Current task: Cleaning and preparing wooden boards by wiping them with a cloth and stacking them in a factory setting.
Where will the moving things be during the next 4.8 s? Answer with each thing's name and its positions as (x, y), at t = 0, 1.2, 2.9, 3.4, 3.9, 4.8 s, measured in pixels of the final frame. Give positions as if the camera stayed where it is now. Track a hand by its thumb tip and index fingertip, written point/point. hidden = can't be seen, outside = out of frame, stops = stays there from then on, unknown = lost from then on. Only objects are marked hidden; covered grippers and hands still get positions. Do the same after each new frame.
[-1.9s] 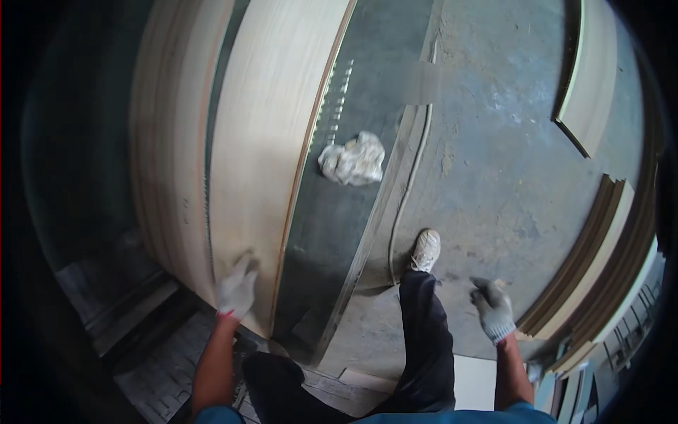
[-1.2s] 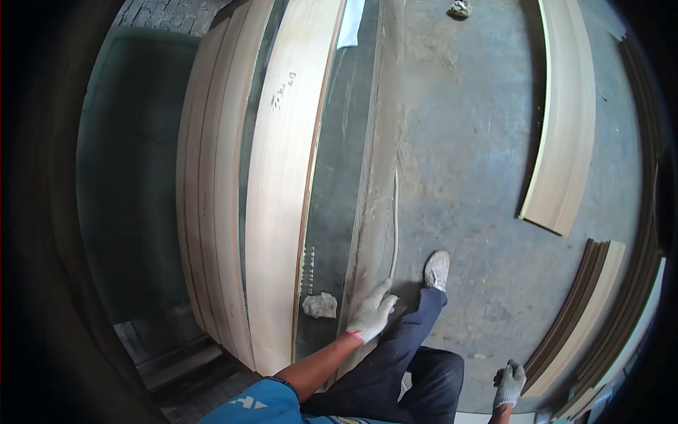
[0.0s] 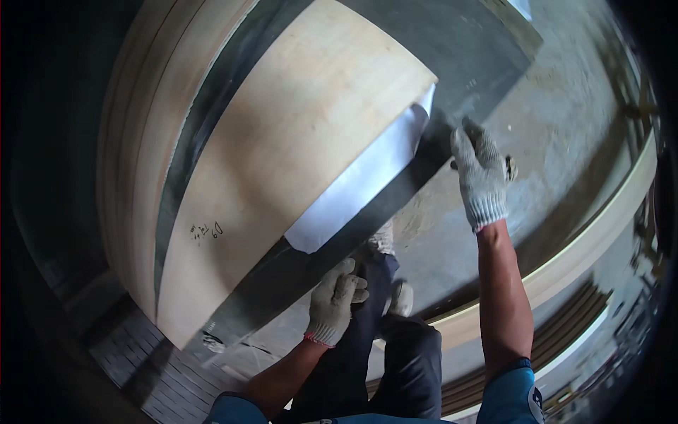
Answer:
long light wooden board with handwriting: (270, 164) (278, 185) (245, 228) (218, 274) (243, 236) (235, 236)
left hand: (347, 278)/(349, 266) (376, 172)/(393, 173) (248, 326)/(236, 333) (200, 334)/(200, 341) (212, 336)/(197, 330) (203, 331)/(191, 330)
right hand: (452, 138)/(462, 125) (329, 10)/(325, 0) (401, 43)/(398, 30) (238, 285)/(217, 256) (243, 278)/(216, 247) (239, 279)/(210, 250)

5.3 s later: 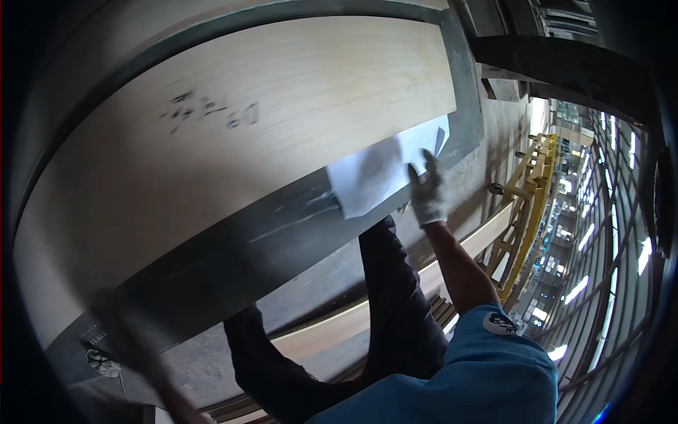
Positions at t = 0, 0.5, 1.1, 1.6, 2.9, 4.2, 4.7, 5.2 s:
long light wooden board with handwriting: (222, 143) (401, 63) (437, 94) (435, 88) (462, 107) (476, 96) (477, 96) (489, 94)
white paper sheet: (383, 170) (419, 144) (469, 139) (489, 135) (489, 135) (461, 110) (445, 106) (445, 94)
left hand: (122, 313)/(108, 295) (456, 107)/(462, 98) (445, 62)/(445, 40) (420, 36)/(403, 22) (456, 101)/(452, 86) (484, 101)/(472, 91) (493, 113)/(481, 97) (507, 122)/(489, 99)
right hand: (407, 165)/(424, 151) (439, 148)/(439, 148) (439, 126)/(430, 130) (433, 122)/(429, 120) (448, 125)/(435, 123) (437, 109)/(436, 113) (451, 133)/(448, 126) (475, 115)/(472, 109)

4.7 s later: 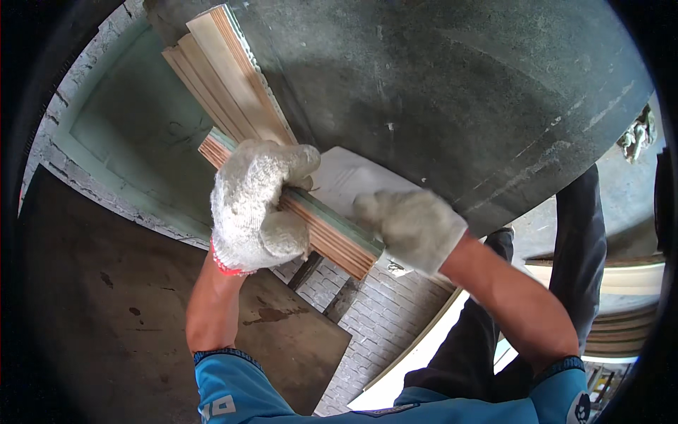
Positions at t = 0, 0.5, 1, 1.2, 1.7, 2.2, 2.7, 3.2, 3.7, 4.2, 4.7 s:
long light wooden board with handwriting: (305, 215) (289, 236) (288, 256) (280, 263) (289, 246) (287, 250) (293, 236) (292, 229) (297, 237) (297, 237) (323, 192)
white paper sheet: (355, 182) (330, 191) (301, 177) (379, 148) (342, 170) (343, 139) (351, 111) (365, 81) (351, 135) (340, 136) (351, 112)
left hand: (320, 224)/(309, 163) (311, 272)/(294, 198) (286, 273)/(279, 210) (258, 245)/(257, 176) (293, 292)/(288, 193) (274, 232)/(268, 199) (317, 296)/(295, 195) (324, 289)/(300, 192) (289, 295)/(291, 196) (306, 327)/(300, 195) (315, 153)/(335, 135)
right hand: (381, 219)/(375, 211) (329, 237)/(323, 234) (297, 223)/(293, 216) (387, 106)/(381, 97) (303, 150)/(304, 148) (310, 4)/(307, 11) (413, 152)/(438, 104) (438, 143)/(437, 136) (405, 182)/(403, 173) (386, 179)/(385, 178) (403, 182)/(404, 175)

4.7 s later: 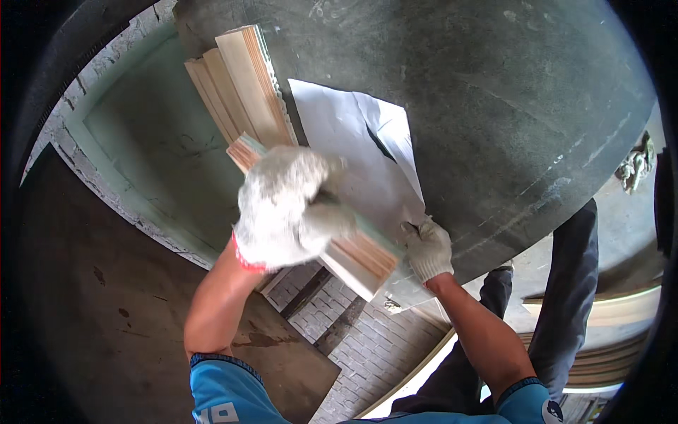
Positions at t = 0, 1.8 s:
white paper sheet: (362, 154) (401, 221)
left hand: (325, 196)/(345, 182) (365, 300)/(359, 287)
right hand: (406, 226)/(407, 220) (570, 240)/(576, 197)

